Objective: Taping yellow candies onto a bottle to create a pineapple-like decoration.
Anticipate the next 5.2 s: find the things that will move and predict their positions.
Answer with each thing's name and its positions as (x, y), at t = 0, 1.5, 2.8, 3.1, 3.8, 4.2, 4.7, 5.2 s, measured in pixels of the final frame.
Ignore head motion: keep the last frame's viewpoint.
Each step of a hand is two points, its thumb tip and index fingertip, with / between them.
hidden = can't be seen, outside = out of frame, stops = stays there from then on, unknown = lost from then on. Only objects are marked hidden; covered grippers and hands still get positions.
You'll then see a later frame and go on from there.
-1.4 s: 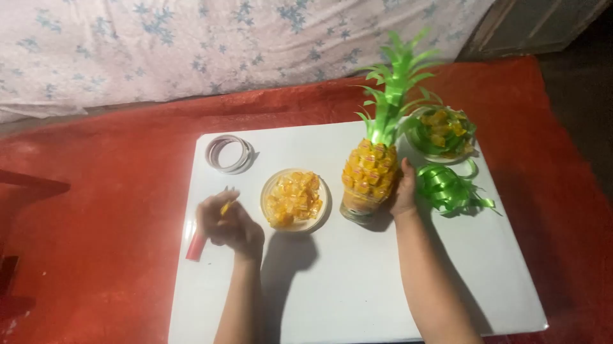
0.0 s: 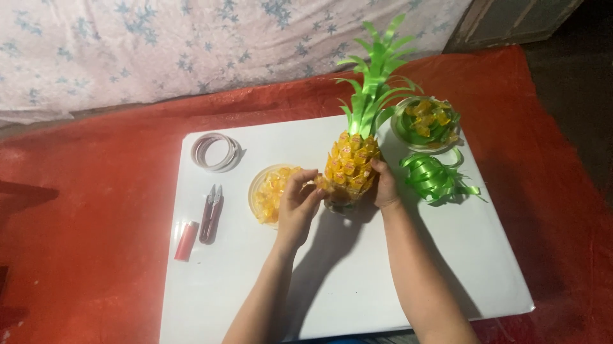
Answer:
yellow wrapped candy: (321, 183) (337, 194) (338, 190) (332, 196) hidden hidden hidden hidden
left hand: (324, 191)/(317, 173) (333, 199)/(333, 185) (336, 195)/(340, 192) (321, 203)/(332, 201) (327, 207)/(344, 202) (314, 207)/(334, 209) (316, 207)/(332, 202) (255, 187)/(243, 166)
right hand: (372, 159)/(362, 143) (356, 153)/(359, 133) (362, 154)/(361, 135) (362, 149)/(363, 134) (361, 150)/(368, 135) (362, 149)/(365, 137) (360, 148)/(365, 135) (393, 149)/(366, 140)

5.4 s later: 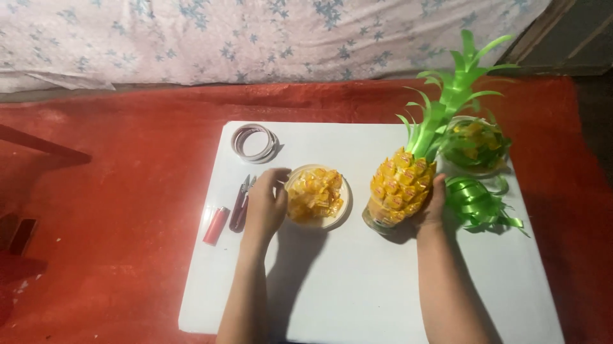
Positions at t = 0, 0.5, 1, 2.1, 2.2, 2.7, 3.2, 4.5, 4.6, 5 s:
candy pineapple bottle with green ribbon leaves: (404, 177) (405, 183) (417, 171) stops
yellow wrapped candy: hidden hidden (287, 190) (319, 197) (319, 201) (327, 202) (326, 208) (334, 203) (334, 205) (340, 200)
left hand: (279, 189)/(288, 171) (288, 207)/(296, 186) (284, 194)/(288, 179) (313, 200)/(314, 185) (316, 200)/(315, 185) (294, 204)/(312, 189) (322, 206)/(321, 204) (323, 204)/(323, 205) (323, 206)/(323, 207) (306, 190)/(318, 195)
right hand: (442, 173)/(407, 155) (434, 181)/(423, 152) (406, 185)/(427, 167) (319, 211)/(322, 203) (317, 213)/(321, 206) (325, 210)/(328, 197) (321, 216)/(328, 211) (333, 206)/(335, 199) (331, 206)/(332, 199) (341, 201)/(342, 193)

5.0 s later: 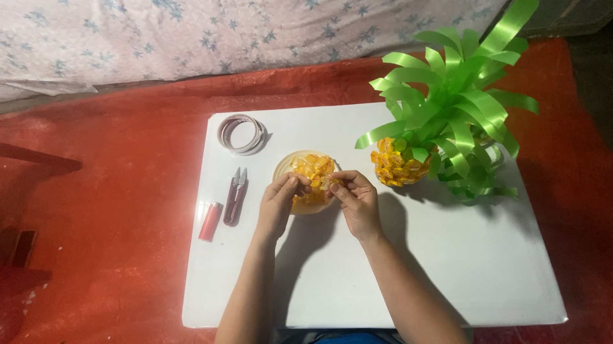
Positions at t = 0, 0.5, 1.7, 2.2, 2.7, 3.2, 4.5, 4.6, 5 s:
candy pineapple bottle with green ribbon leaves: (408, 153) (408, 153) (408, 153) (408, 153) (408, 153) (412, 148) (381, 161) (380, 164) (375, 166)
yellow wrapped candy: (331, 184) (325, 188) (321, 187) (318, 191) (260, 160) (273, 171) (296, 177) (306, 177) (324, 187)
left hand: (296, 177)/(309, 181) (316, 186)/(319, 191) (310, 187)/(313, 176) (315, 201)/(317, 180) (260, 167)/(264, 156) (272, 176)/(274, 168) (301, 188)/(297, 167) (313, 191)/(308, 169) (323, 198)/(316, 165)
right hand: (333, 185)/(333, 177) (328, 190)/(329, 181) (329, 190)/(325, 183) (316, 200)/(320, 181) (402, 196)/(445, 169) (392, 164)/(436, 124) (399, 140)/(375, 147) (397, 144)/(375, 151) (372, 152)/(368, 145)

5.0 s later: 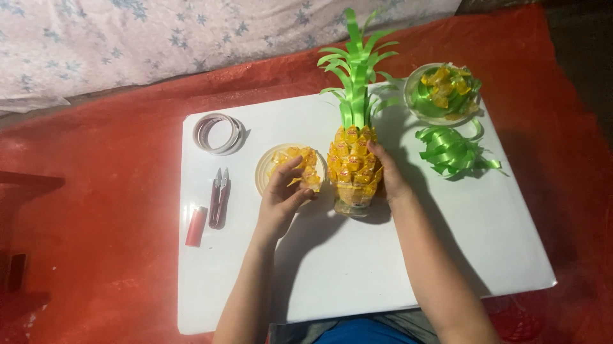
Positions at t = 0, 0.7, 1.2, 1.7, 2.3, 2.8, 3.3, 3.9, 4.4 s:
yellow wrapped candy: (308, 181) (345, 200) (350, 199) (351, 199) (347, 200) (345, 199) hidden hidden hidden
left hand: (309, 192)/(298, 159) (343, 210)/(351, 195) (347, 209)/(352, 194) (346, 208)/(352, 194) (343, 208)/(349, 192) (346, 209)/(331, 175) (343, 210)/(336, 210) (343, 210)/(339, 212) (338, 219)/(351, 201)

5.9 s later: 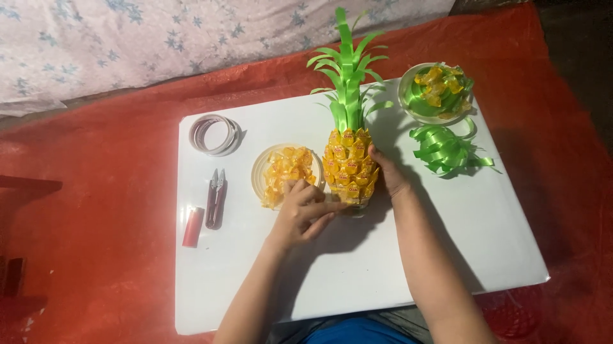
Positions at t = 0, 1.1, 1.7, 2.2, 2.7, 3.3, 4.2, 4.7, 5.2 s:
candy pineapple bottle with green ribbon leaves: (350, 156) (350, 156) (356, 160) (367, 169) (381, 178) (386, 185) (381, 186) (379, 188) (384, 185)
left hand: (335, 214)/(342, 208) (349, 223)/(349, 212) (343, 213)/(352, 206) (348, 205)/(351, 203) (345, 209)/(345, 183) (341, 207)/(335, 171) (347, 201)/(345, 173) (345, 203)/(342, 174) (351, 205)/(344, 174)
right hand: (352, 155)/(359, 133) (360, 150)/(362, 131) (382, 149)/(366, 142) (409, 145)/(346, 143) (409, 152)/(354, 158) (387, 148)/(342, 141) (375, 147)/(336, 147) (376, 152)/(334, 151) (377, 156)/(358, 150)

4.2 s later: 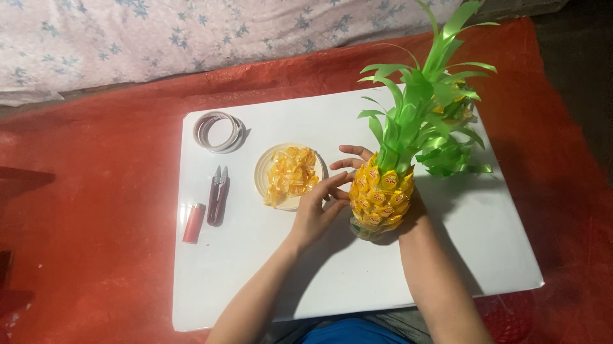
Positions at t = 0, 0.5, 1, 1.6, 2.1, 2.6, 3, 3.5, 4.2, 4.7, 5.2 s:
candy pineapple bottle with green ribbon leaves: (383, 188) (382, 190) (386, 188) (378, 176) (396, 170) (399, 169) (395, 166) (387, 166) (388, 168) (401, 151) (390, 141)
left hand: (350, 203)/(348, 174) (347, 204)/(345, 176) (352, 206)/(347, 175) (353, 207)/(350, 188) (352, 213)/(369, 203) (344, 214)/(366, 203) (339, 216)/(360, 209) (338, 213)/(358, 209) (359, 222)/(353, 210) (360, 220)/(357, 187) (352, 214)/(359, 198)
right hand: (379, 150)/(340, 149) (381, 155)/(338, 153) (380, 159)/(361, 152) (396, 146)/(382, 134) (426, 151)/(379, 141) (429, 149)/(382, 138) (420, 147)/(379, 138) (413, 139)/(395, 136) (407, 138)/(387, 136) (419, 149)/(445, 122) (387, 147)/(401, 131)

